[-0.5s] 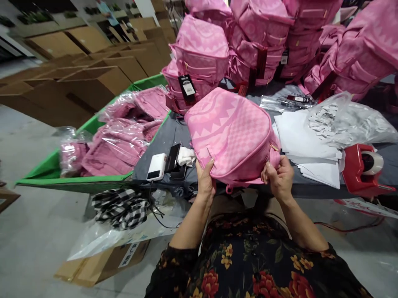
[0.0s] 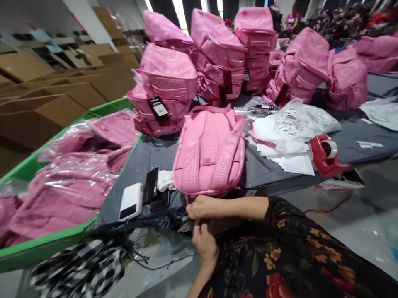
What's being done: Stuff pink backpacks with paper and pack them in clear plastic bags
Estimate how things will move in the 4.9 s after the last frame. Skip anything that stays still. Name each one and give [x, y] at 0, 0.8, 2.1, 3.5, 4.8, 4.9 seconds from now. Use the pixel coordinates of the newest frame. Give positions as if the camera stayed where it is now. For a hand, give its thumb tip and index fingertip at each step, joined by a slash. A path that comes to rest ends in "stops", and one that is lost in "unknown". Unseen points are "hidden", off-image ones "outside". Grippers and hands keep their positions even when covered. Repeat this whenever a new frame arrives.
pink backpack: [210, 152] [200, 150] stops
small white tissue paper sheet: hidden [289, 166] [261, 197] [235, 203] [227, 195] [229, 196]
left hand: [206, 218]/[209, 211] [191, 185]/[193, 172] [250, 198]/[252, 199] [220, 195]/[222, 192] unknown
right hand: [189, 212]/[192, 214] [283, 160]/[288, 161] [264, 185]/[263, 188] [227, 189]/[227, 185] [220, 183]/[225, 183] [217, 186]/[223, 186]

